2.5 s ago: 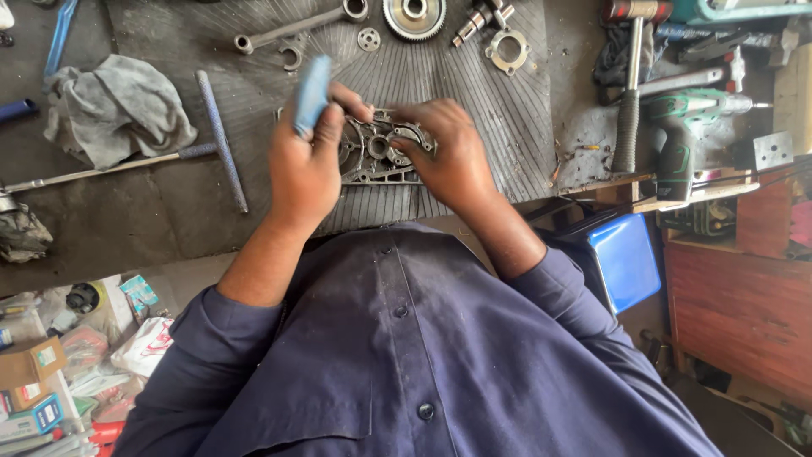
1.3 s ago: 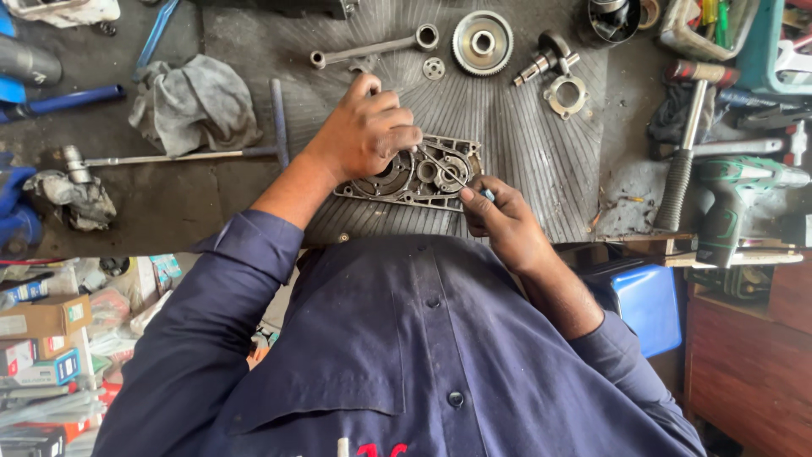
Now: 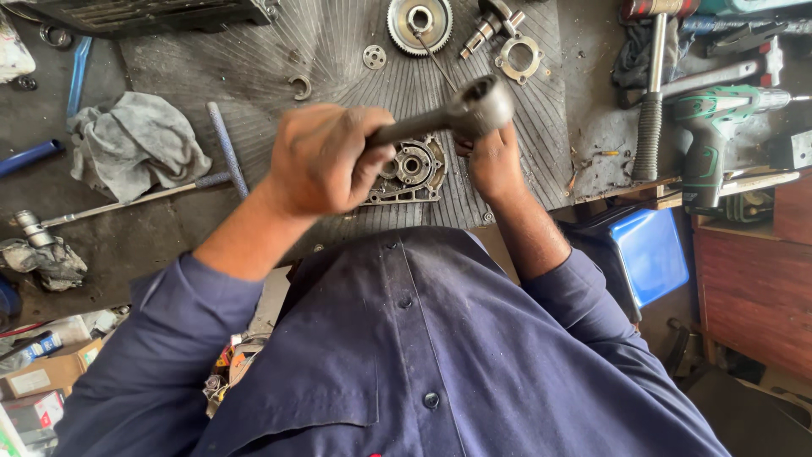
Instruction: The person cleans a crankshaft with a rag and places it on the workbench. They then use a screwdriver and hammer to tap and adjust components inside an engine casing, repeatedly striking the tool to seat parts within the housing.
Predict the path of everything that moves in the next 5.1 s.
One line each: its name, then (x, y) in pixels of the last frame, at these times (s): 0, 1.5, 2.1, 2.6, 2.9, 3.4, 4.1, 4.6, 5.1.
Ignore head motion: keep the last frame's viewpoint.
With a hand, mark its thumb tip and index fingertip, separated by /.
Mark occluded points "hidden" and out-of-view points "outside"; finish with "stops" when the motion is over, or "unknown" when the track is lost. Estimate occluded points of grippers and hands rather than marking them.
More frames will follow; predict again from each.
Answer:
blue T-handle screwdriver: (450, 83) (446, 126) (443, 124) (507, 96) (454, 105) (456, 105) (464, 109) (473, 137) (497, 112)
steel connecting rod: (400, 129) (330, 104) (341, 97) (313, 43) (348, 83) (354, 103) (362, 66) (329, 77) (329, 77)
left hand: (391, 137)/(375, 125) (331, 115)/(313, 101) (347, 113)/(322, 109) (297, 71)/(280, 50) (353, 86)/(327, 74) (360, 105)/(345, 95) (349, 78)/(324, 67) (404, 133)/(401, 104) (430, 108)/(421, 101)
right hand: (479, 110)/(463, 117) (492, 117)/(480, 147) (485, 113)/(474, 139) (568, 91)/(544, 125) (493, 95)/(484, 125) (481, 95)/(477, 129) (493, 95)/(483, 125) (520, 125)/(512, 158) (523, 118)/(528, 99)

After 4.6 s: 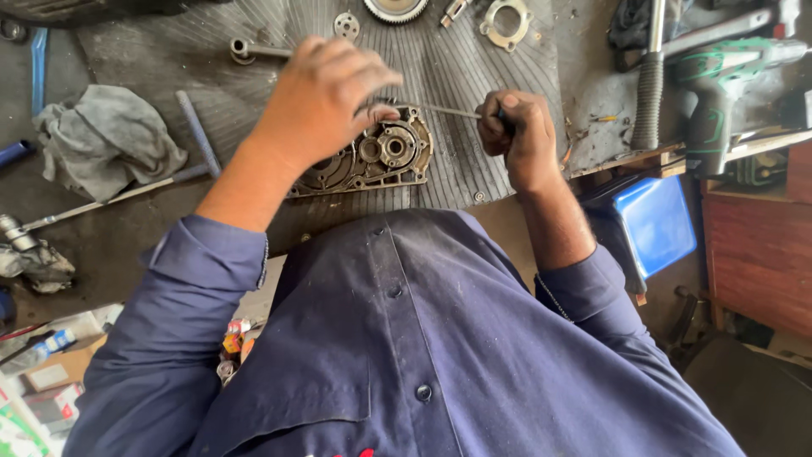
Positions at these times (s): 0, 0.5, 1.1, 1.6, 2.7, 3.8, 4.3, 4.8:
blue T-handle screwdriver: (459, 113) (485, 84) (479, 86) (479, 86) (490, 123) (462, 119) (635, 128) (568, 185)
red-headed mallet: (653, 51) (653, 51) (648, 46) (607, 46) (607, 46) (607, 46) (593, 52) (525, 53)
left hand: (388, 112)/(382, 81) (414, 83)/(405, 77) (393, 75)/(395, 53) (342, 180)/(344, 168) (401, 171)/(404, 158) (531, 213)/(524, 146) (573, 118)/(557, 68) (526, 83)/(520, 79)
right hand: (510, 97)/(503, 133) (514, 89)/(519, 68) (622, 94)/(660, 71) (529, 101)/(535, 72) (482, 146)/(502, 115) (491, 194)/(494, 188) (626, 145)/(614, 136) (550, 188)/(554, 185)

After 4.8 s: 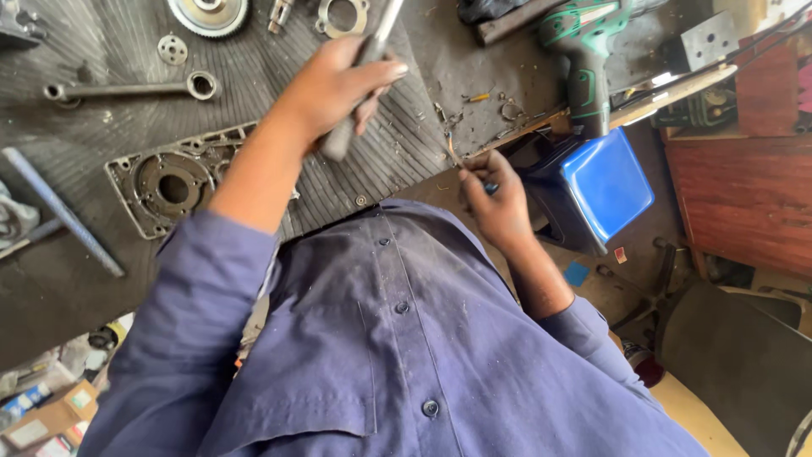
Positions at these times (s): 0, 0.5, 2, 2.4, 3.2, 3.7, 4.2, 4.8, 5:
blue T-handle screwdriver: (467, 170) (444, 188) (481, 166) (483, 165) (585, 181) (452, 231) (411, 202) (272, 153) (261, 140)
red-headed mallet: (377, 44) (345, 204) (397, 177) (360, 185) (324, 185) (352, 187) (186, 222) (0, 248) (0, 248)
left hand: (392, 74)/(391, 70) (334, 235)/(322, 218) (387, 189)/(362, 183) (359, 212)/(360, 220) (333, 214)/(320, 197) (349, 227)/(330, 191) (221, 259)/(188, 233) (134, 211)/(111, 195) (244, 160)/(236, 140)
right hand: (462, 174)/(466, 169) (449, 196)/(455, 196) (475, 169)/(481, 172) (478, 168)/(479, 169) (570, 188)/(570, 179) (448, 249)/(446, 224) (423, 205)/(420, 180) (311, 129)/(287, 91) (291, 111)/(264, 69)

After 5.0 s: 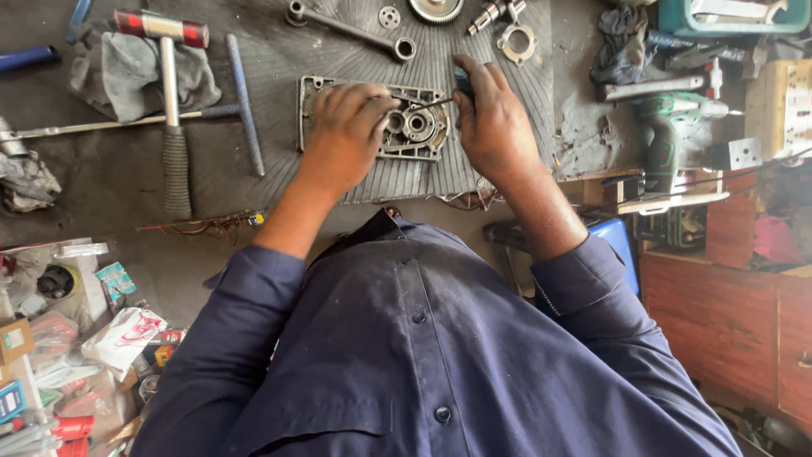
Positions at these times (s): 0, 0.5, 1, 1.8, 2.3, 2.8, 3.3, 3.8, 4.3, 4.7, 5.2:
blue T-handle screwdriver: (444, 102) (432, 74) (413, 77) (443, 102) (424, 88) (418, 92) (417, 91) (416, 96) (419, 97) (423, 99) (428, 100)
red-headed mallet: (171, 112) (171, 112) (171, 112) (171, 112) (171, 112) (129, 81) (366, 77) (301, 88) (175, 92) stops
left hand: (382, 124)/(391, 103) (390, 107)/(397, 92) (235, 105)/(220, 71) (372, 182)/(355, 77) (225, 122)/(196, 85) (161, 124)/(134, 93) (350, 139)/(371, 64) (299, 137)/(299, 71) (278, 142)/(254, 84) (387, 180)/(371, 82) (384, 180)/(376, 74)
right hand: (459, 93)/(460, 54) (442, 81)/(429, 44) (407, 92)/(416, 66) (453, 84)/(463, 92) (420, 89)/(430, 44) (417, 96)/(415, 94) (414, 96)/(411, 92) (408, 101)/(408, 95) (379, 108)/(404, 48) (380, 76)/(397, 106) (390, 117)/(396, 116)

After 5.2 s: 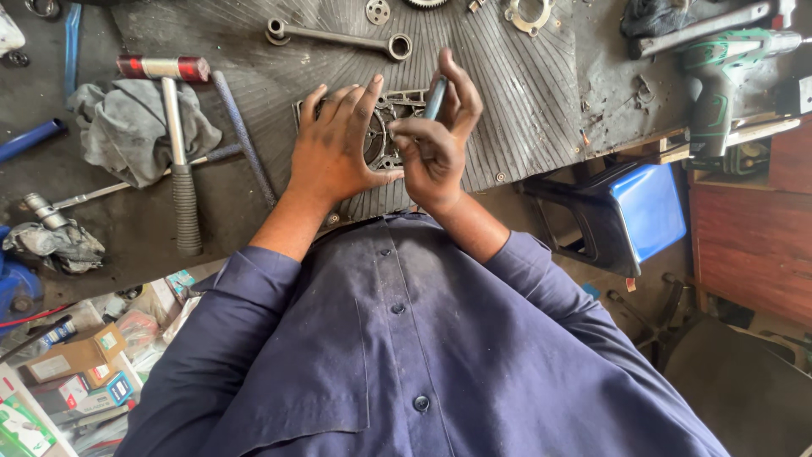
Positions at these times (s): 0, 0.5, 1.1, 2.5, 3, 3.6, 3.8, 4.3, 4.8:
blue T-handle screwdriver: (431, 104) (420, 71) (438, 77) hidden (438, 79) (434, 75) (443, 84) (438, 85) (444, 76)
left hand: (399, 177)/(373, 76) (404, 170)/(377, 69) (407, 158)/(374, 60) (407, 160)/(363, 68) stops
right hand: (394, 129)/(400, 126) (408, 101)/(401, 61) (447, 84)/(448, 56) (405, 103)/(398, 94) (444, 36)/(423, 83) (428, 108)/(422, 76) (430, 77)/(420, 28) (422, 98)/(417, 80) (423, 86)/(411, 31)

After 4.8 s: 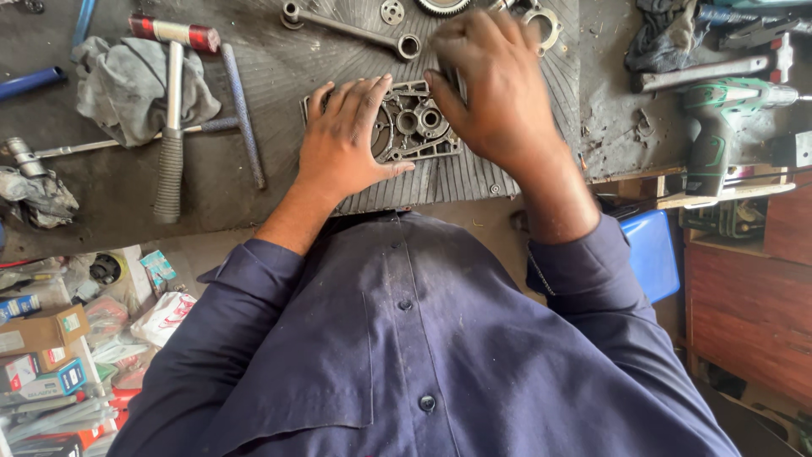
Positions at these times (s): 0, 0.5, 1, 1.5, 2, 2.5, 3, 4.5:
blue T-handle screwdriver: (449, 79) (441, 76) (445, 70) (445, 69) (445, 63) (446, 92) hidden (441, 76)
right hand: (427, 85)/(421, 30) (423, 108)/(434, 111) (431, 72)/(447, 19) (426, 98)/(426, 93) (422, 71)/(421, 31) (425, 95)/(435, 70) (434, 88)/(431, 74) (417, 76)/(404, 48)

